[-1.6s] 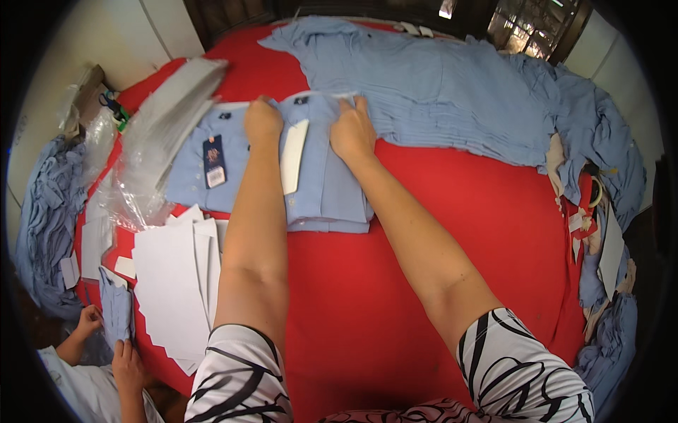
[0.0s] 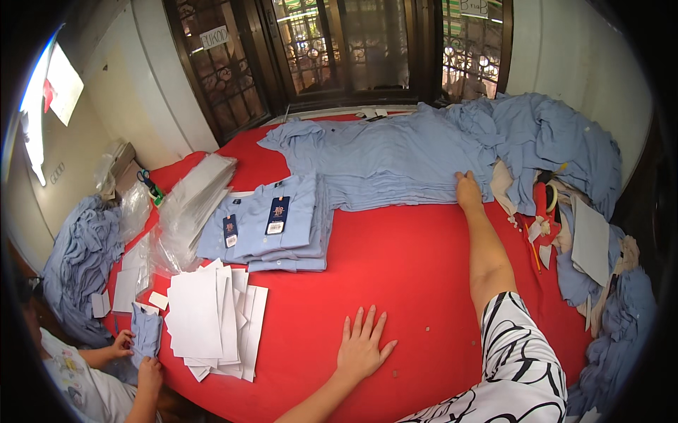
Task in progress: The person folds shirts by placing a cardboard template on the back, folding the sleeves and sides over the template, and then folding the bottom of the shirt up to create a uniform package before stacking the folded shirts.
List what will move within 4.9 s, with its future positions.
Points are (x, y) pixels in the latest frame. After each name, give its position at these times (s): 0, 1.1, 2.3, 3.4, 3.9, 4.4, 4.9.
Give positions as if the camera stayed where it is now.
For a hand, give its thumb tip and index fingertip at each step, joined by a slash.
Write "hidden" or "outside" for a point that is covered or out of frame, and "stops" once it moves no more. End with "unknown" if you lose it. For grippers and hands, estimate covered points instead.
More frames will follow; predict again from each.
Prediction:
light blue long-sleeved shirt: (387, 153) (433, 316) (419, 367) (404, 383) (423, 370) (424, 372) (423, 366)
left hand: (391, 337)/(380, 310) (386, 324)/(384, 310) outside outside outside outside outside
right hand: (459, 182)/(458, 177) (455, 313)/(451, 303) (425, 324)/(422, 318) (418, 337)/(416, 333) (426, 326)/(426, 318) (438, 327)/(432, 320) (440, 325)/(437, 314)

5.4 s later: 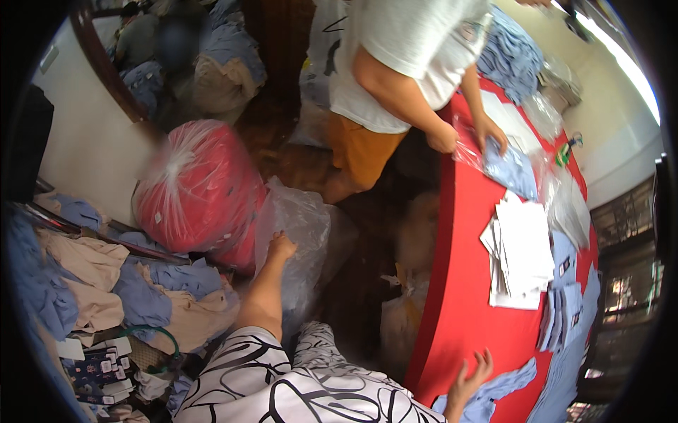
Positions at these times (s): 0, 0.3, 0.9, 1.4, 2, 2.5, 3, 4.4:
large translucent plastic bag: (295, 249) (285, 236) (288, 250) (277, 284) (248, 345) (242, 270) (299, 313) (210, 200)
left hand: (296, 246)/(280, 230) (300, 224)/(293, 206) (298, 254)/(301, 245) (255, 392)/(273, 385) (235, 392)/(205, 365) (226, 335)/(197, 323) (230, 342)/(219, 316) (111, 211)/(121, 204)
right hand: (466, 365)/(479, 355) (438, 315)/(460, 291) (442, 317)/(460, 291) (346, 251)/(381, 230) (335, 327)/(321, 331) (390, 220)/(384, 215) (397, 289)/(388, 281) (298, 86)/(304, 89)

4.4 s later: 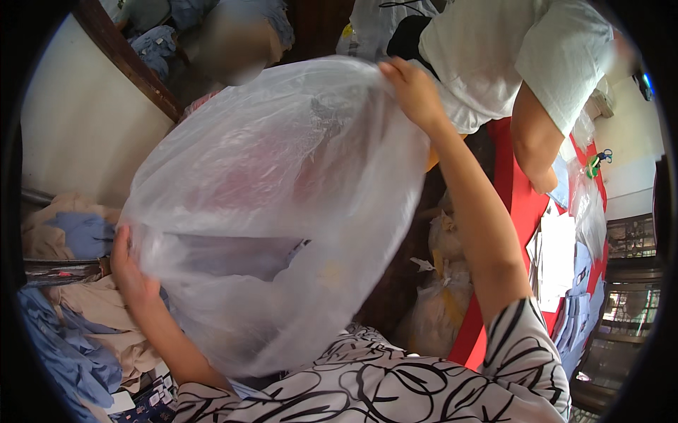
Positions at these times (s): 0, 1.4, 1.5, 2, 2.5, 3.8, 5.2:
large translucent plastic bag: (275, 211) (334, 243) (318, 241) (356, 244) (412, 384) (335, 330) (432, 360)
left hand: (130, 224)/(141, 210) (201, 173)/(186, 142) (188, 167)/(176, 140) (250, 307)/(244, 293) (274, 328)/(272, 285) (298, 309)/(285, 289) (455, 354)/(466, 351)
right hand: (381, 72)/(381, 73) (447, 324)/(449, 321) (429, 307)/(424, 302) (389, 276)/(378, 261) (409, 362)/(398, 368) (496, 403)/(497, 397) outside

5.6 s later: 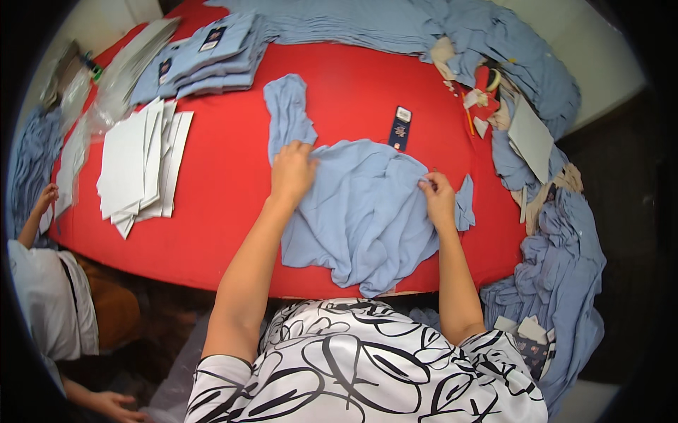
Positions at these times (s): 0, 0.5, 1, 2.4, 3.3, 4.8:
light blue long-sleeved shirt: (360, 209) (360, 202) (435, 140) (359, 193) (343, 184) (347, 188)
left hand: (310, 155)/(305, 145) (385, 210)/(392, 191) (230, 46)/(243, 18) (246, 215)/(238, 202) (240, 119)/(238, 112) (255, 206)/(252, 190)
right hand: (427, 184)/(429, 178) (430, 206)/(431, 180) (615, 130)/(613, 119) (472, 224)/(473, 218) (447, 125)/(452, 120) (462, 162)/(464, 161)

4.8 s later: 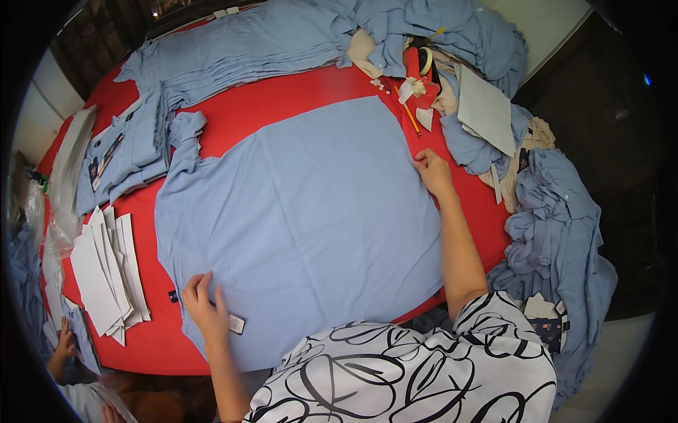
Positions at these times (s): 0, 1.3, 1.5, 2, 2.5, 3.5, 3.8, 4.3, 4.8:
light blue long-sleeved shirt: (302, 233) (309, 216) (303, 214) (289, 228) stops
cardboard folding template: (485, 110) (485, 110) (483, 104) (492, 105) (487, 94) (231, 266) (229, 274) stops
left hand: (216, 289)/(208, 275) (419, 131)/(401, 113) (405, 115)/(393, 96) (253, 322)/(234, 298) (205, 332)/(185, 311) (190, 325)/(182, 319) (197, 311)/(184, 303) (235, 282)/(203, 270) (233, 282)/(202, 271)
right hand: (417, 162)/(419, 159) (433, 181)/(438, 170) (451, 98)/(469, 93) (472, 99)/(475, 101) (467, 102)/(469, 95) (249, 210)/(231, 205) (246, 210)/(229, 207) (243, 213)/(227, 210) (243, 215)/(227, 211)

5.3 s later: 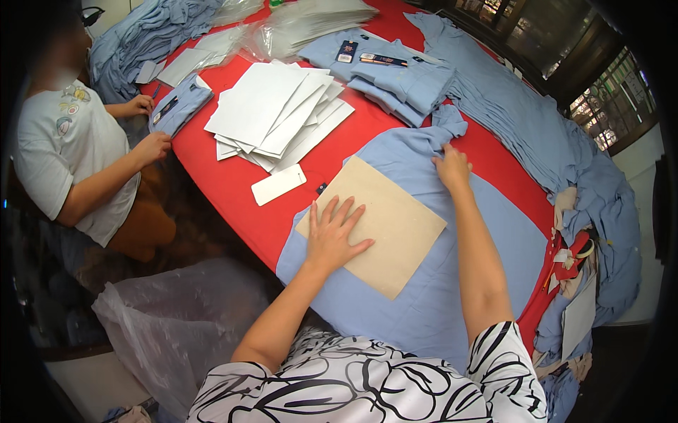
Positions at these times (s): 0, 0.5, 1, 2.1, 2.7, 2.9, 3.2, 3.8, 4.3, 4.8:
light blue long-sleeved shirt: (424, 254) (403, 274) (403, 279) (406, 283) (402, 287) (404, 283) stops
left hand: (369, 241)/(361, 209) (345, 228)/(333, 196) (336, 224)/(345, 207) (337, 233)/(347, 204) (337, 233)/(347, 204) (337, 233)/(348, 205) (335, 231)/(345, 202) (334, 230)/(343, 202) (338, 232)/(347, 201) (338, 234)/(348, 204)
right hand: (431, 157)/(439, 146) (351, 216)/(348, 189) (517, 245)/(518, 233) (481, 353)/(491, 354) (490, 357)/(495, 358) (507, 319)/(510, 326) (522, 303)/(525, 309) (508, 319)/(508, 330) (529, 315)/(526, 308) (517, 332)/(518, 334)

